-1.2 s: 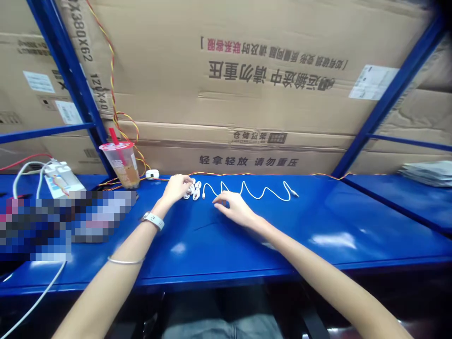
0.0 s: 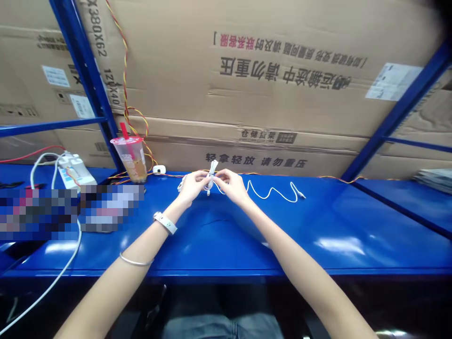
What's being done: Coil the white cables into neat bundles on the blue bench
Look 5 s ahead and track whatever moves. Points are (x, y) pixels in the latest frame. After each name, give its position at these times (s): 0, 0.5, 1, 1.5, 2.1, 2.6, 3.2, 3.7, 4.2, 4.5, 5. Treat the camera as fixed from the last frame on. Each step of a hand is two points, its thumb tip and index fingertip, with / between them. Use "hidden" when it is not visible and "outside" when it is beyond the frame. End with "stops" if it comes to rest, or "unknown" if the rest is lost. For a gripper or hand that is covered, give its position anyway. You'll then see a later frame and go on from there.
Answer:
white cable: (211, 177) (215, 176) (213, 175) (210, 176) (209, 177) (225, 199) (204, 179) (206, 172) (213, 177) (224, 181) (226, 182)
black twist tie: (211, 176) (216, 177) (215, 180) (218, 179) (216, 180) (222, 177) (224, 173) (219, 218) (211, 234) stops
left hand: (215, 177)/(213, 176) (218, 179)/(217, 177) (216, 175)/(214, 177) (214, 172)/(213, 177) (212, 172)/(213, 179) (229, 201)/(226, 206) (211, 174)/(200, 190) (202, 162)/(215, 169) (211, 174)/(219, 174) (221, 183)/(227, 182) (224, 182)/(229, 181)
right hand: (213, 178)/(215, 179) (218, 177)/(217, 179) (217, 180)/(216, 185) (222, 180)/(219, 184) (221, 180)/(219, 183) (226, 173)/(224, 176) (231, 171)/(230, 175) (224, 211)/(223, 216) (223, 201)/(220, 203) (226, 189)/(224, 189) (227, 189)/(227, 190)

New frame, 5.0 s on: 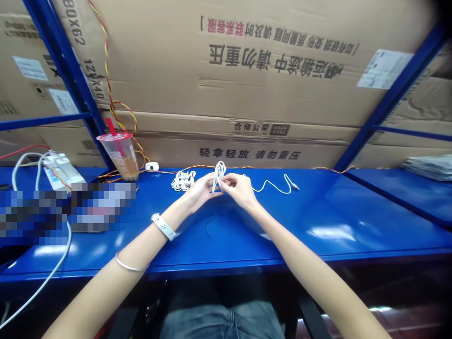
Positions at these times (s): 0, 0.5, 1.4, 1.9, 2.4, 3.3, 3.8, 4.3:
white cable: (219, 176) (224, 169) (253, 184) (248, 183) stops
white cable: hidden hidden hidden hidden (190, 177) (192, 178) (198, 170) (209, 165)
black twist tie: hidden hidden hidden hidden hidden hidden (199, 171) (209, 167)
left hand: (217, 177)/(222, 176) (208, 171)/(207, 167) (200, 169)/(201, 167) (199, 180)/(201, 184) (204, 183)/(202, 189) (188, 184)/(190, 183) (201, 167)/(204, 168) (212, 172)/(211, 169)
right hand: (221, 183)/(220, 184) (247, 168)/(247, 170) (312, 175)/(311, 178) (298, 187)/(299, 188) unknown

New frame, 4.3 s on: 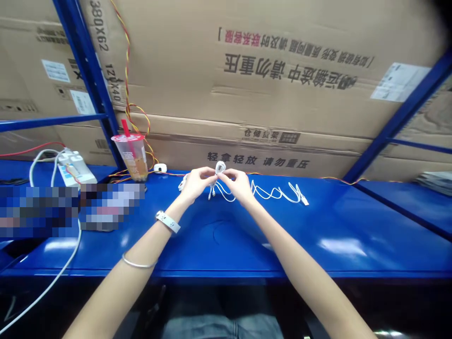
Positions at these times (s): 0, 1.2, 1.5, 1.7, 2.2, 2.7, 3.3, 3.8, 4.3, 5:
white cable: (220, 169) (199, 173) (203, 175) (205, 174) (208, 182) (203, 176) (223, 182) (227, 185) (244, 185) (257, 187)
black twist tie: (219, 171) (225, 172) (226, 173) (226, 171) (230, 184) (222, 221) (219, 225) stops
left hand: (222, 177)/(220, 174) (214, 166)/(214, 172) (218, 170)/(220, 174) (220, 174)/(221, 176) (216, 197)/(211, 199) (211, 168)/(215, 174) (221, 175)/(226, 182) (224, 177)/(230, 181) (223, 177)/(223, 176) (223, 176)/(225, 177)
right hand: (219, 174)/(218, 176) (234, 171)/(231, 173) (230, 170)/(229, 172) (230, 169)/(230, 170) (230, 191)/(231, 193) (228, 220)/(228, 222) (228, 192)/(227, 195) (239, 178)/(240, 184) (270, 176)/(271, 179) (296, 179)/(298, 178)

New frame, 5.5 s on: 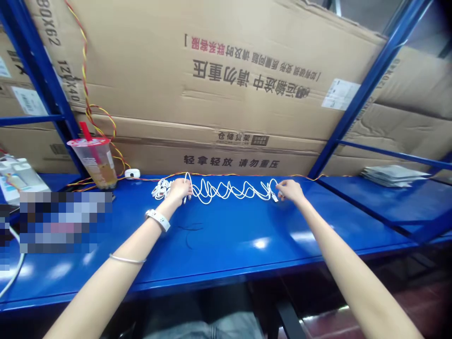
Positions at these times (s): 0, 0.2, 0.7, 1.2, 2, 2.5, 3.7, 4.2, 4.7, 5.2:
white cable: hidden hidden (165, 187) (168, 189) (180, 179) (200, 182) (171, 167) (186, 177) stops
black twist tie: hidden hidden hidden hidden (181, 179) (199, 184) (210, 177) (210, 175) (203, 183) (205, 216)
left hand: (190, 183)/(193, 185) (188, 190)/(191, 188) (186, 193)/(189, 188) (169, 187)/(171, 188) (180, 182)/(180, 186) (198, 186)/(200, 187) (189, 170)/(185, 169) (199, 176)/(201, 180) (191, 190)/(186, 192) (188, 174)/(192, 181)
right hand: (277, 188)/(276, 191) (276, 191)/(274, 195) (271, 191)/(274, 196) (270, 177)/(271, 178) (200, 185)/(199, 187) (198, 182)/(199, 186) (215, 179)/(214, 182) (214, 175)/(214, 180) (208, 184)/(207, 187) (207, 212)/(206, 216)

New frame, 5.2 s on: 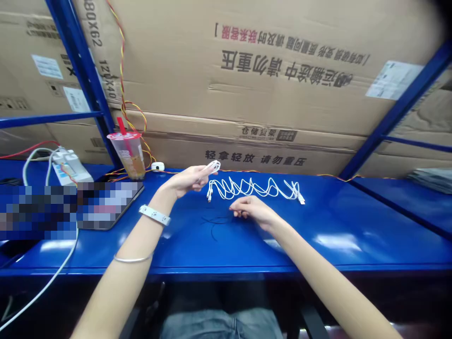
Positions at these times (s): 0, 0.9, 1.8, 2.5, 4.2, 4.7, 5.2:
white cable: (210, 169) (225, 180) (241, 182) (250, 180) (289, 178) (265, 180) (271, 185)
left hand: (215, 168)/(218, 175) (218, 171)/(228, 177) (222, 171)/(232, 174) (231, 186)/(234, 181) (188, 166)/(189, 164) (198, 187)/(201, 180) (201, 180)/(202, 187)
right hand: (232, 206)/(231, 211) (220, 188)/(222, 189) (229, 180)/(235, 184) (234, 181)/(239, 182) (370, 179)/(376, 178) (298, 189)/(299, 190) (296, 176)/(296, 173)

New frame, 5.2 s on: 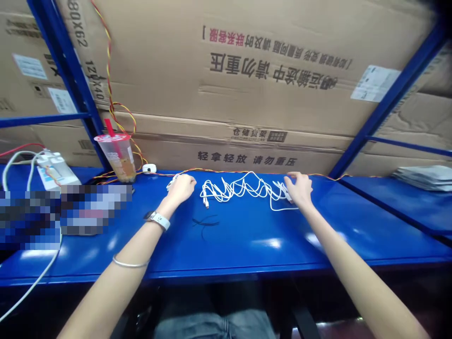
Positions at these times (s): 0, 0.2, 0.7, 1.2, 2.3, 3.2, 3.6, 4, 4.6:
white cable: (178, 179) (178, 178) (177, 178) (212, 178) (213, 177) (212, 179) (220, 197) (204, 176) (225, 191)
left hand: (193, 181)/(193, 189) (182, 183)/(180, 183) (178, 183)/(177, 185) (211, 178)/(213, 180) (216, 175)/(216, 179) (215, 175)/(217, 181) (220, 196)/(216, 198) (208, 174)/(205, 177) (225, 191)/(226, 195)
right hand: (286, 176)/(286, 173) (276, 169)/(275, 165) (231, 166)/(228, 161) (212, 179)/(211, 178) (215, 179)/(217, 179) (216, 179)/(215, 179) (219, 186)/(216, 189) (220, 181)/(218, 183) (227, 172)/(226, 174)

